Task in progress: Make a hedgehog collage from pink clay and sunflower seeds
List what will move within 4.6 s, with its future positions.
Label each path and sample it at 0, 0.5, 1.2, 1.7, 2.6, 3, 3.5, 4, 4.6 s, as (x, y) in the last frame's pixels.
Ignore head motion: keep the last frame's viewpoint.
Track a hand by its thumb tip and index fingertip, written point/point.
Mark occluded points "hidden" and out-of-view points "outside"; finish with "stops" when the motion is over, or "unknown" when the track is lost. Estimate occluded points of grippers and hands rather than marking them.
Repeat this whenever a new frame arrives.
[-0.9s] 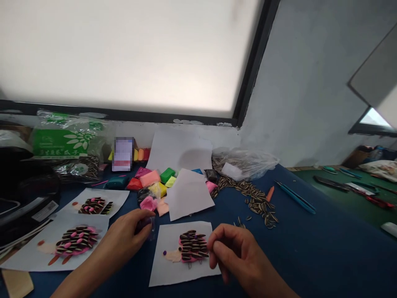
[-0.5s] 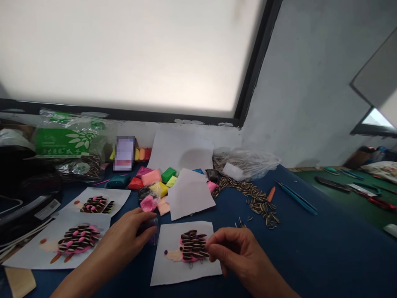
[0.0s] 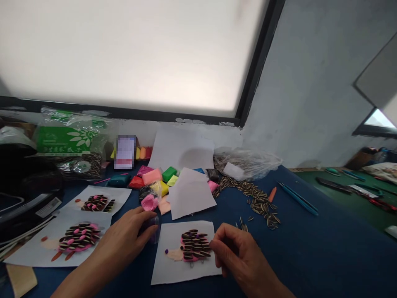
purple clay in clear wrapper: (154, 228) (154, 230) (155, 231) (156, 230) (156, 230) (156, 230) (156, 231) (155, 228) (188, 255)
tiny purple clay ball: hidden (199, 234) (199, 245) hidden hidden (194, 242) hidden hidden hidden
left hand: (153, 224)/(156, 216) (152, 223)/(156, 216) (153, 223)/(157, 215) (152, 224)/(158, 215) (151, 225)/(158, 217) (151, 224)/(157, 216) (151, 224)/(158, 215) (154, 219)/(161, 213) (187, 236)/(198, 233)
right hand: (206, 237)/(212, 256) (207, 237)/(196, 240) (201, 245)/(200, 253) (199, 244)/(191, 248) (201, 242)/(196, 252) (199, 240)/(195, 251) (200, 242)/(195, 252) (205, 231)/(198, 238) (187, 249)/(193, 262)

